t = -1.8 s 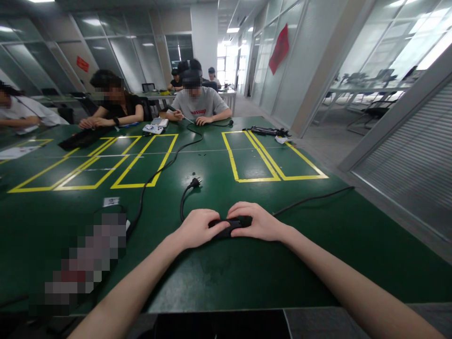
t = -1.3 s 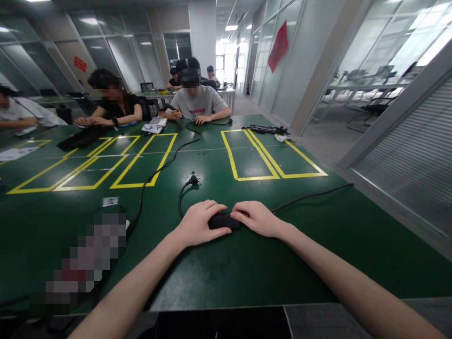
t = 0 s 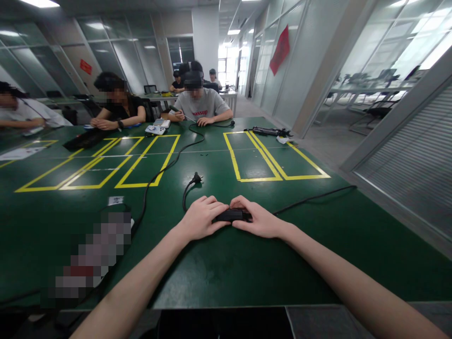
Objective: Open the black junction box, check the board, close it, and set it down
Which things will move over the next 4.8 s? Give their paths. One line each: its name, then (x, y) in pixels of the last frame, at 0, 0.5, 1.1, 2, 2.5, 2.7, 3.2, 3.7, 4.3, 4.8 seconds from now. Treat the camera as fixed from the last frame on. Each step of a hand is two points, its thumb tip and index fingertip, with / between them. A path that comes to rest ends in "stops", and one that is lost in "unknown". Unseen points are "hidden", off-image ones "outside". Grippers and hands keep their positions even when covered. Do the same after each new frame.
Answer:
black junction box: (230, 216) (238, 201) (315, 166) (307, 176) (304, 181) (296, 182) (277, 185) (230, 231) (231, 229) (232, 233)
black junction box lid: (230, 213) (238, 200) (316, 164) (314, 168) (313, 171) (301, 176) (268, 190) (227, 209) (226, 202) (224, 201)
green circuit board with power cord: hidden hidden hidden hidden (312, 174) (303, 176) (282, 179) (230, 221) stops
left hand: (230, 224)/(228, 213) (227, 213)/(233, 195) (223, 209)/(230, 198) (223, 212)/(230, 199) (223, 212)/(230, 200) (223, 212)/(230, 202) (224, 212)/(230, 203) (230, 231)/(224, 218) (230, 235)/(232, 209) (217, 218)/(219, 214)
right hand: (232, 224)/(231, 212) (234, 202)/(245, 202) (309, 169)/(321, 172) unknown

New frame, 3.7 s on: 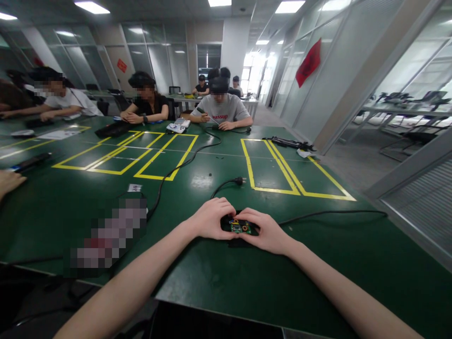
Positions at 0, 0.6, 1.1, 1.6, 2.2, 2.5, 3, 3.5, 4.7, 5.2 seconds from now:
black junction box: (238, 236) (239, 234) (240, 239) (240, 239) (240, 239) (240, 239) (239, 245) (238, 237) (236, 226) (236, 227)
green circuit board with power cord: (239, 227) (240, 222) (240, 225) (238, 220) (238, 220) (240, 228) (239, 239) (239, 235) (236, 223) (236, 223)
left hand: (238, 237)/(233, 223) (237, 240)/(242, 214) (227, 221)/(228, 217) (225, 219)/(223, 219) (226, 217)/(224, 218) (227, 228)/(224, 226) (226, 242)/(222, 236) (232, 247)/(233, 231) (225, 224)/(228, 221) (222, 221)/(222, 223)
right hand: (238, 234)/(232, 223) (240, 225)/(233, 215) (254, 225)/(249, 220) (249, 220)/(242, 218) (248, 219)/(242, 219) (249, 227)/(245, 226) (248, 242)/(244, 237) (246, 234)/(245, 232) (249, 223)/(239, 220) (249, 223)/(240, 223)

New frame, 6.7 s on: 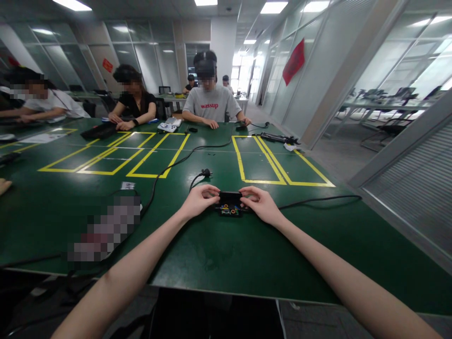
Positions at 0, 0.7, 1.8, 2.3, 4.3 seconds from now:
black junction box: (230, 213) (230, 213) (233, 212) (239, 209) (313, 165)
black junction box lid: (230, 199) (229, 202) (233, 208) (239, 206) (313, 163)
left hand: (220, 200)/(221, 194) (217, 203)/(220, 200) (242, 212)/(227, 209) (236, 210)/(240, 201) (226, 203)/(233, 197)
right hand: (239, 199)/(237, 193) (239, 202)/(238, 202) (227, 217)/(234, 214) (240, 199)/(244, 212) (305, 169)/(313, 169)

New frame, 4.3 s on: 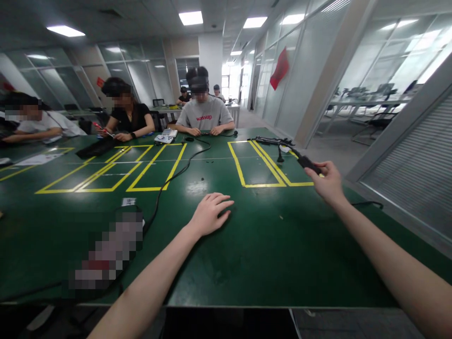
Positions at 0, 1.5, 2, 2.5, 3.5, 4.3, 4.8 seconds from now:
black junction box: (310, 166) hidden (310, 188) (297, 189) (237, 241) stops
black junction box lid: (310, 164) hidden hidden hidden (233, 214) stops
green circuit board with power cord: hidden hidden (322, 183) (307, 185) (236, 224) (238, 225) (235, 236)
left hand: (229, 212)/(235, 205) (230, 216)/(234, 214) (230, 216)/(235, 215) (231, 217)/(235, 215) (224, 225)/(227, 222) (225, 224)/(225, 224) (232, 243)/(221, 238)

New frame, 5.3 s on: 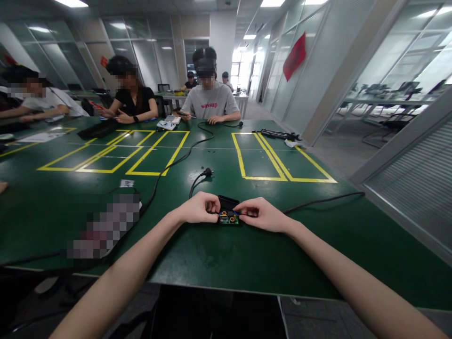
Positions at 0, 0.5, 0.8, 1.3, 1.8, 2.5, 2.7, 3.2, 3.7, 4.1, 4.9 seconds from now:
black junction box: (228, 221) (230, 220) (231, 219) (232, 217) (232, 216) (231, 215) (232, 216) (232, 216) (232, 216) (232, 216) (236, 213)
black junction box lid: (228, 202) (228, 202) (228, 202) (228, 202) (228, 202) (228, 202) (230, 200) (234, 200) (236, 204) (236, 206) (239, 208)
left hand: (218, 219)/(218, 216) (218, 217)/(218, 217) (222, 216)/(219, 216) (221, 217)/(223, 216) (221, 215)/(222, 217) (219, 205)/(222, 203) (216, 199)/(217, 197) (221, 201)/(222, 195) (220, 201)/(222, 202) (224, 202)/(222, 203) (237, 208)/(227, 213)
right hand: (238, 218)/(232, 216) (239, 217)/(233, 215) (240, 216)/(235, 215) (246, 215)/(245, 215) (245, 218)/(247, 219) (244, 205)/(242, 210) (242, 200)/(240, 197) (240, 205)/(237, 197) (242, 211)/(237, 203) (243, 210)/(239, 205) (234, 222)/(239, 215)

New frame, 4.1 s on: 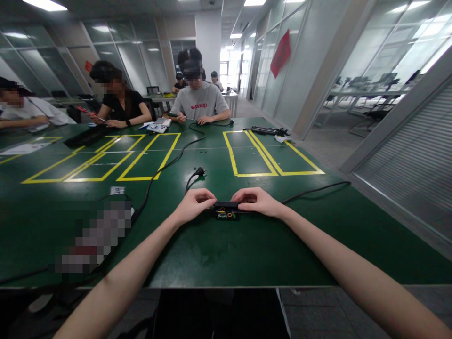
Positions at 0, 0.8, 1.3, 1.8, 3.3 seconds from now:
black junction box: (227, 216) (230, 212) (229, 213) (232, 206) (228, 205)
left hand: (217, 201)/(216, 203) (231, 206)/(222, 212) (230, 202)/(216, 215) (222, 210)/(232, 197) (225, 209)/(229, 196)
right hand: (237, 208)/(233, 204) (228, 221)/(233, 213) (228, 210)/(233, 213) (236, 195)/(241, 209) (231, 209)/(237, 203)

